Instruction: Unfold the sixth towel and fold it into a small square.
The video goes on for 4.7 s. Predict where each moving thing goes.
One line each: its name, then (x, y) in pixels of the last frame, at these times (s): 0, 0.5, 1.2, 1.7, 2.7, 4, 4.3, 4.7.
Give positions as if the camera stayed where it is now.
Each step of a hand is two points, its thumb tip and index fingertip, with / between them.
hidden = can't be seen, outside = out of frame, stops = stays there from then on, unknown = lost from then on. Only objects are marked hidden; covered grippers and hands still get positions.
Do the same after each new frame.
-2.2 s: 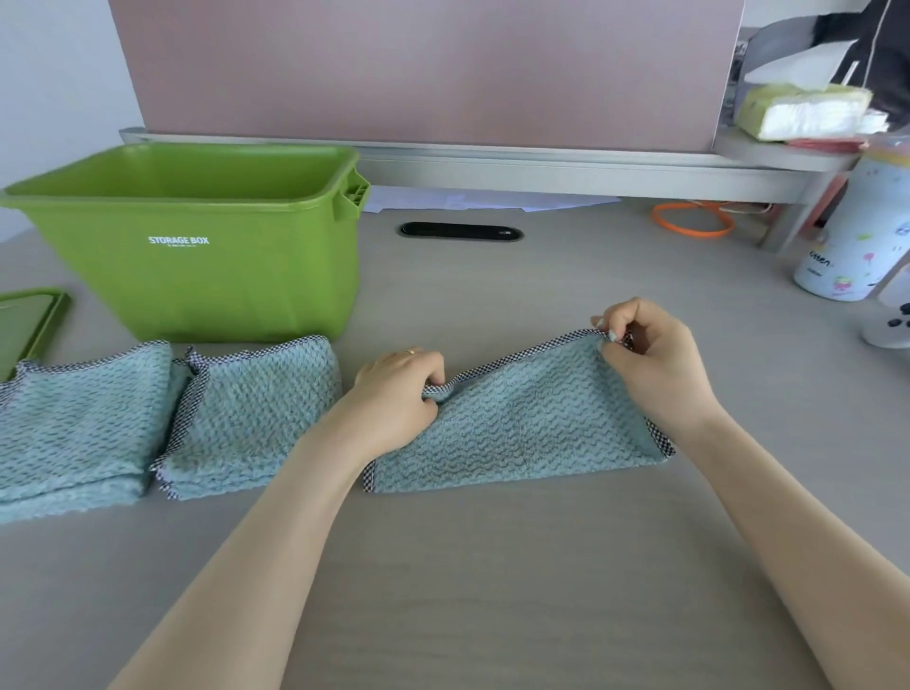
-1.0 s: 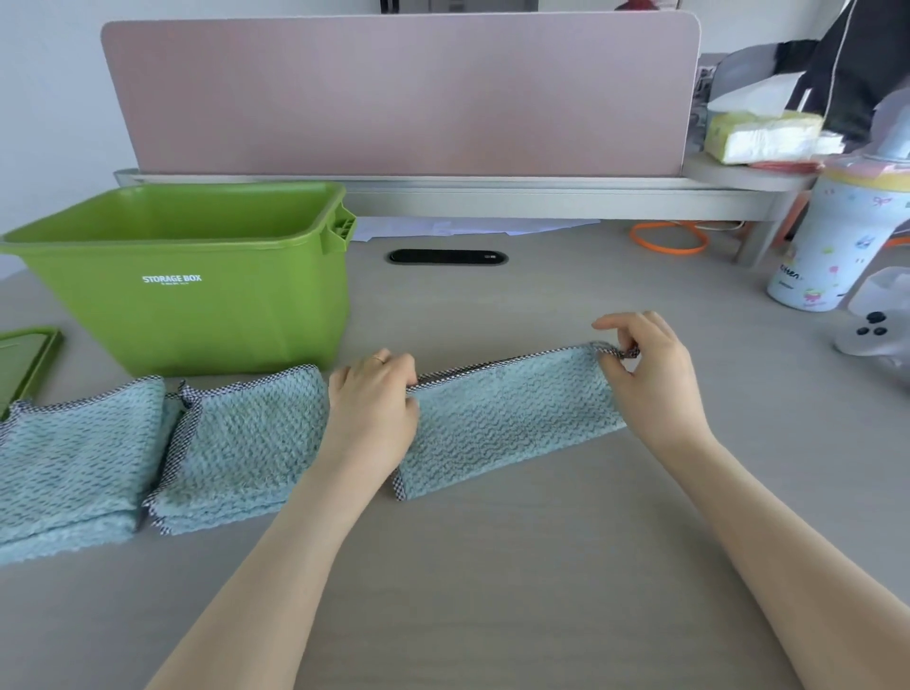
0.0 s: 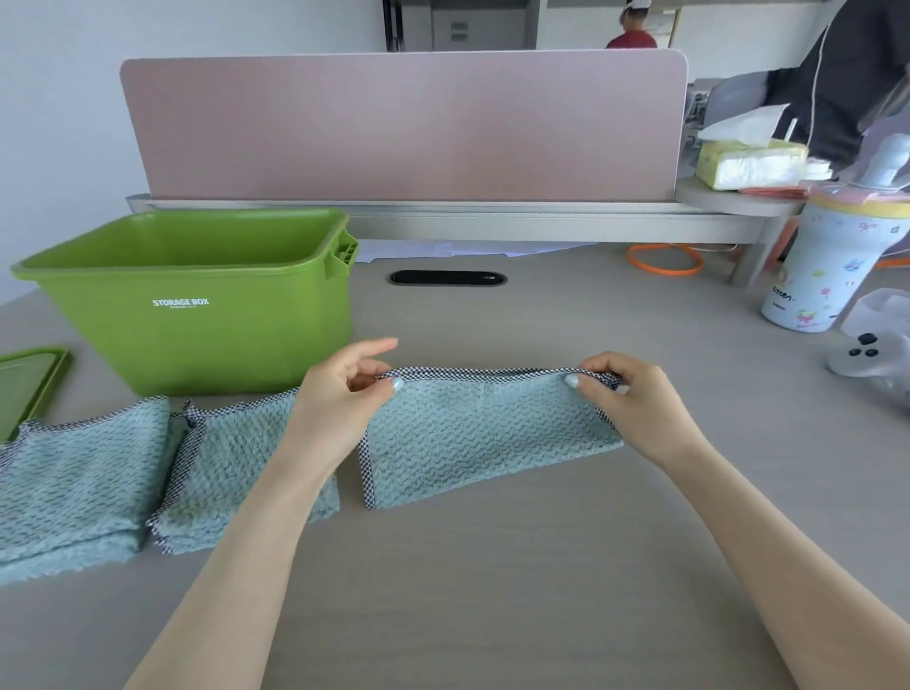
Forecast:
light blue towel with checkered trim: (486, 428) (482, 411) (486, 421) (468, 445) (519, 426) (462, 419) (458, 422) (467, 424)
left hand: (397, 378)/(403, 335) (380, 352)/(389, 358) (380, 348)/(395, 360) (375, 359)/(389, 375) (545, 451)/(511, 385) (456, 480)/(413, 387) (437, 459)/(391, 377) (454, 422)/(436, 374)
right hand: (564, 374)/(568, 375) (585, 368)/(580, 352) (619, 357)/(584, 356) (575, 422)/(588, 434) (593, 381)/(624, 335) (430, 412)/(420, 416) (405, 402)/(395, 394) (503, 396)/(524, 391)

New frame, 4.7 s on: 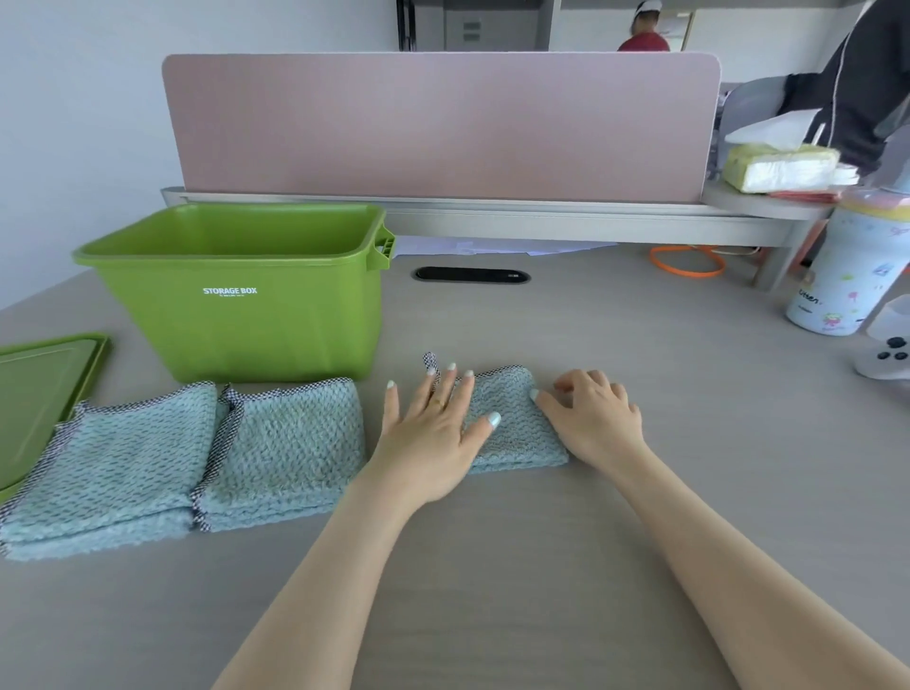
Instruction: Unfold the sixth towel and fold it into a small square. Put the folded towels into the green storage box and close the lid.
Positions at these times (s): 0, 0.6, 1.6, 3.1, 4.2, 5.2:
light blue towel with checkered trim: (500, 417) (499, 407) (296, 439) (301, 440) (284, 249) (282, 335)
stack of folded light blue towels: (282, 452) (282, 452) (282, 452) (292, 445) (274, 246) hidden
left hand: (491, 414)/(470, 367) (493, 409)/(448, 359) (222, 426)/(237, 401) (273, 370)/(221, 371) (244, 206)/(255, 230) (261, 289)/(248, 294)
right hand: (535, 390)/(554, 386) (511, 396)/(520, 396) (335, 442)/(335, 404) (301, 413)/(290, 410) (314, 231)/(318, 244) (317, 294)/(334, 302)

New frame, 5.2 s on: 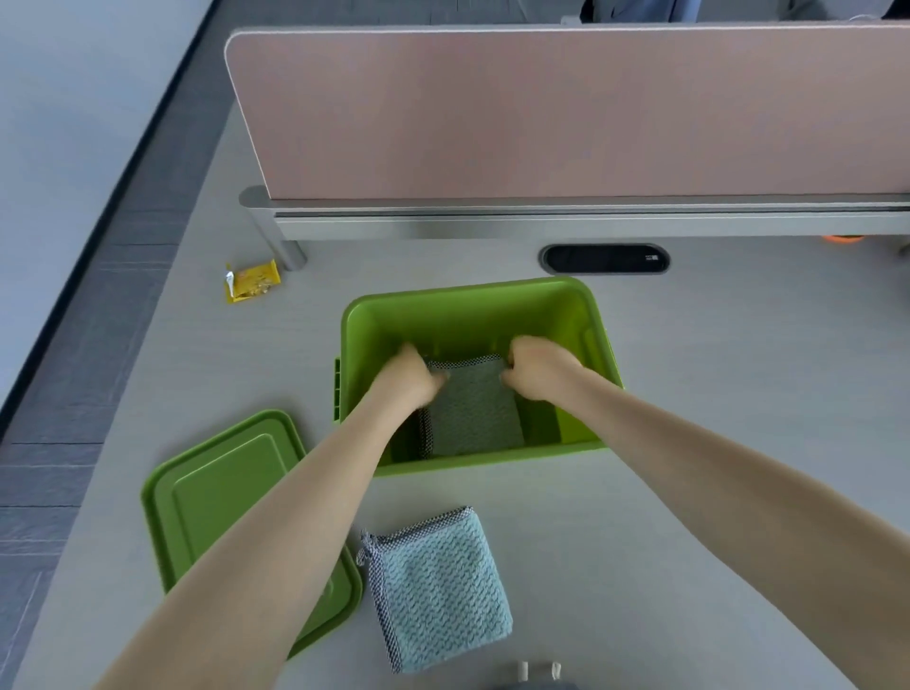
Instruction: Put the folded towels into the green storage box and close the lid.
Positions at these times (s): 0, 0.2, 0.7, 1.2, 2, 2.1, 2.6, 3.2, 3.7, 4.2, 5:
light blue towel with checkered trim: (471, 407) (473, 425) (473, 425) (473, 425) (473, 425) (473, 425) hidden hidden hidden hidden hidden
stack of folded light blue towels: (438, 588) (438, 588) (444, 580) (450, 598) (486, 307) (482, 323) (465, 389) stops
green storage box lid: (239, 519) (239, 519) (239, 519) (239, 519) (239, 519) (239, 519) (239, 519) (239, 519) (239, 519) (279, 551) (385, 299)
left hand: (447, 371)/(416, 357) (436, 363)/(419, 375) (430, 603)/(422, 549) (404, 580)/(374, 541) (402, 269)/(484, 295) (404, 278)/(453, 307) (438, 373)/(436, 380) (439, 343)/(384, 307) (211, 552)/(140, 550) (213, 614)/(183, 614) (322, 410)/(356, 361)
right hand: (508, 373)/(516, 368) (488, 410)/(483, 406) (476, 570)/(495, 535) (450, 602)/(449, 592) (546, 274)/(506, 280) (524, 296)/(511, 301) (494, 375)/(504, 369) (495, 359)/(504, 335) (314, 608)/(301, 564) (339, 553)/(339, 557) (572, 303)/(518, 298)

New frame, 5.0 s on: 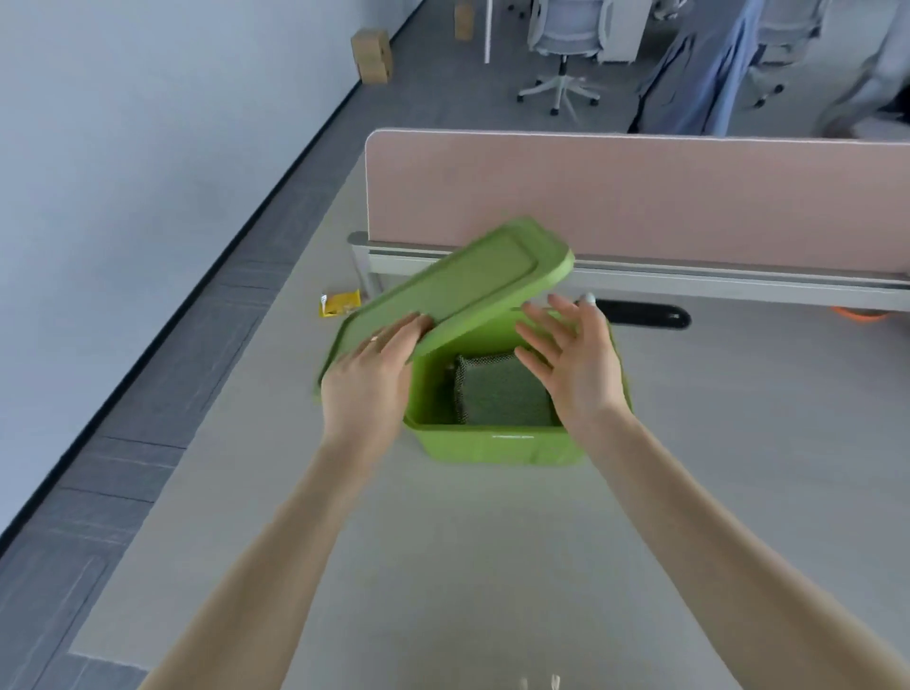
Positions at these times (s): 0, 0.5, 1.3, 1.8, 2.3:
green storage box lid: (446, 300) (509, 358) (504, 371) (505, 385) (508, 413)
left hand: (398, 354)/(425, 325) (495, 422)/(502, 383) (522, 383)/(498, 336) (512, 357)/(477, 309) (515, 387)/(480, 335)
right hand: (578, 298)/(541, 296) (626, 376)/(623, 344) (581, 358)/(601, 332) (535, 340)/(564, 303) (541, 369)/(576, 328)

